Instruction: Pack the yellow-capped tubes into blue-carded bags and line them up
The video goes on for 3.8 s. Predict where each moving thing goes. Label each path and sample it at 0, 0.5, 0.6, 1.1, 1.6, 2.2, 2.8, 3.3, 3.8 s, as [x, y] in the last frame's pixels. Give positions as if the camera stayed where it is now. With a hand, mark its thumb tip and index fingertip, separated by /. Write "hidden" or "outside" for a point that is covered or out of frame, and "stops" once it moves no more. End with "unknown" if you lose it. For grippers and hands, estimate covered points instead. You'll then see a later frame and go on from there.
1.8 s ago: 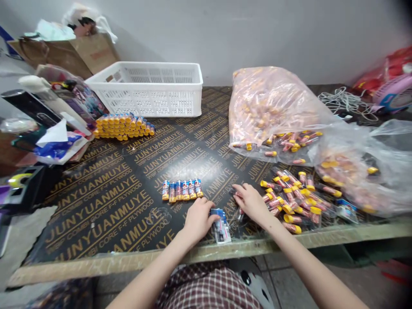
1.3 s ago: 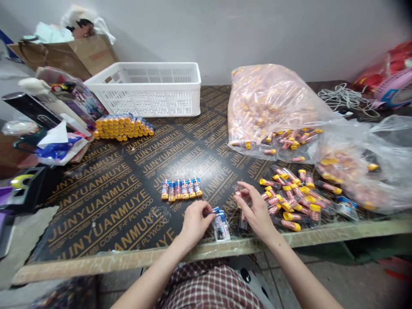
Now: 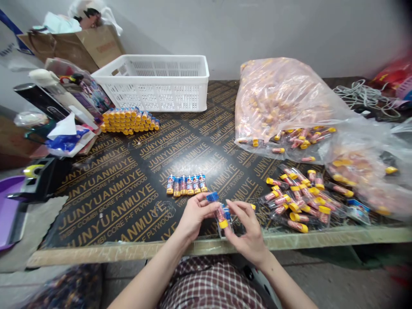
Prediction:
yellow-capped tube: [221, 215] [225, 226] [225, 226] [216, 219] [163, 186] stops
clear bag with blue top: [216, 206] [223, 219] [223, 220] [214, 214] [164, 184] stops
yellow-capped tube: [252, 208] [252, 208] [252, 208] [252, 208] [249, 216] [256, 208] [237, 203] [229, 205] [222, 215]
clear bag with blue top: hidden hidden hidden hidden hidden [223, 212] [212, 196] [210, 195] [218, 204]
left hand: [222, 204]/[217, 196] [230, 217]/[230, 217] [230, 217]/[230, 217] [220, 206]/[218, 210] [171, 174]/[162, 183] [221, 213]/[218, 216] [216, 199]/[207, 190] [205, 186]/[204, 191] [225, 206]/[220, 196]
right hand: [230, 223]/[229, 202] [232, 237]/[224, 204] [232, 237]/[225, 204] [226, 233]/[230, 196] [250, 203]/[253, 191] [251, 205]/[249, 192] [247, 217]/[243, 207] [239, 223]/[234, 211] [233, 223]/[231, 203]

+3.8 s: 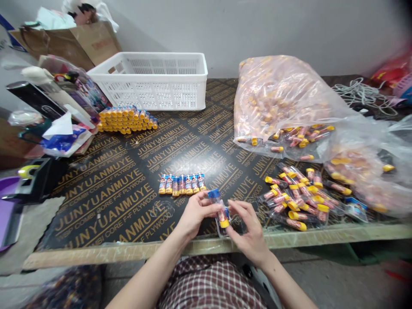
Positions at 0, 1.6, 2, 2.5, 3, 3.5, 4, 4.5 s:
yellow-capped tube: [221, 215] [155, 186] stops
clear bag with blue top: [217, 203] [156, 183] stops
yellow-capped tube: hidden [270, 179] [269, 175] [240, 198] [235, 200] [229, 202] [220, 211] [225, 223]
clear bag with blue top: hidden hidden hidden [219, 209] [207, 191] [207, 192] [211, 200] [224, 216]
left hand: [224, 206]/[219, 196] [162, 175]/[155, 184] [222, 213]/[218, 213] [214, 210]/[215, 213] [211, 196]/[202, 186] [202, 185]/[202, 190] [217, 197]/[212, 192] [230, 215]/[228, 212]
right hand: [232, 222]/[230, 203] [268, 182]/[264, 174] [265, 177]/[261, 172] [245, 202]/[242, 196] [244, 214]/[241, 205] [238, 219]/[235, 209] [232, 219]/[226, 207] [231, 234]/[225, 202]

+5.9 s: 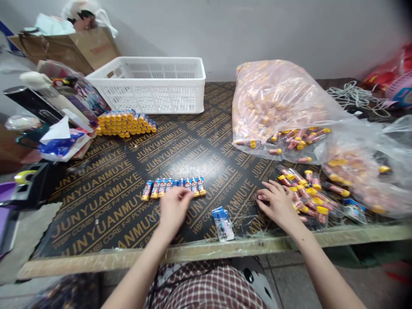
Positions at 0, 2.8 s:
left hand: [192, 192]/[190, 195] [226, 219]/[222, 218]
right hand: [260, 198]/[258, 196] [221, 226]/[217, 201]

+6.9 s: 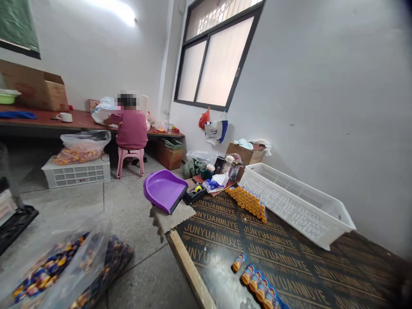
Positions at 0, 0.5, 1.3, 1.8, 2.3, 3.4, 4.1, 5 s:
yellow-capped tube: hidden hidden outside outside outside [261, 270] stops
clear bag with blue top: hidden hidden outside outside outside [261, 267] stops

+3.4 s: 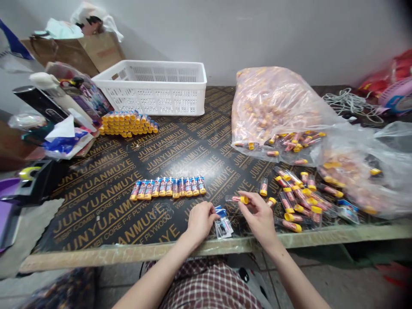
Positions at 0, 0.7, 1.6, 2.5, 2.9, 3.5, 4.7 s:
yellow-capped tube: [239, 199] [234, 201] [213, 210] [222, 224] [194, 204] [133, 189] [130, 189]
clear bag with blue top: [220, 213] [212, 203] [204, 200] [220, 218] [193, 199] [134, 186] [131, 187]
left hand: [218, 216]/[216, 217] [212, 205]/[203, 198] [205, 193]/[203, 194] [225, 217]/[225, 216] [196, 197]/[193, 199] [144, 178]/[143, 183] [210, 198]/[204, 194]
right hand: [240, 201]/[238, 193] [241, 211]/[237, 203] [227, 223]/[218, 214] [227, 236]/[223, 202] [230, 211]/[234, 184] [266, 186]/[269, 181] [239, 212]/[237, 202]

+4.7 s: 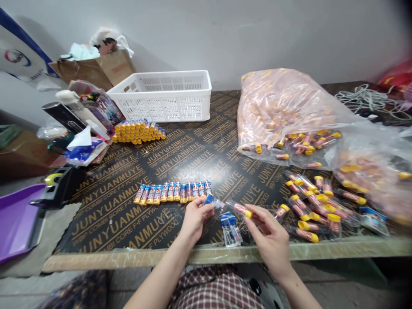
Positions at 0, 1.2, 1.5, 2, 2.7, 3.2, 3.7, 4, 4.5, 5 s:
yellow-capped tube: [239, 209] [230, 230] [233, 230] [223, 190] [218, 190] stops
clear bag with blue top: [214, 203] [227, 220] [231, 223] [222, 188] [218, 187] stops
yellow-capped tube: [281, 213] [281, 213] [281, 213] [281, 213] [280, 213] [247, 210] [235, 215] [226, 217] [232, 229] [234, 228]
clear bag with blue top: hidden hidden hidden hidden [229, 219] [217, 202] [217, 203] [216, 204] [230, 222] [231, 222]
left hand: [217, 204]/[211, 200] [234, 220]/[233, 218] [238, 225]/[236, 224] [228, 221]/[226, 217] [222, 221]/[223, 223] [217, 202]/[212, 201] [211, 196]/[211, 202] [219, 202]/[217, 199] [236, 222]/[236, 224] [237, 223]/[236, 225]
right hand: [248, 220]/[245, 208] [237, 239]/[232, 206] [239, 243]/[231, 208] [227, 200]/[219, 176] [286, 212]/[273, 207] [251, 217]/[248, 209] [243, 227]/[237, 213] [239, 229]/[230, 217] [240, 242]/[232, 205] [240, 242]/[235, 204]

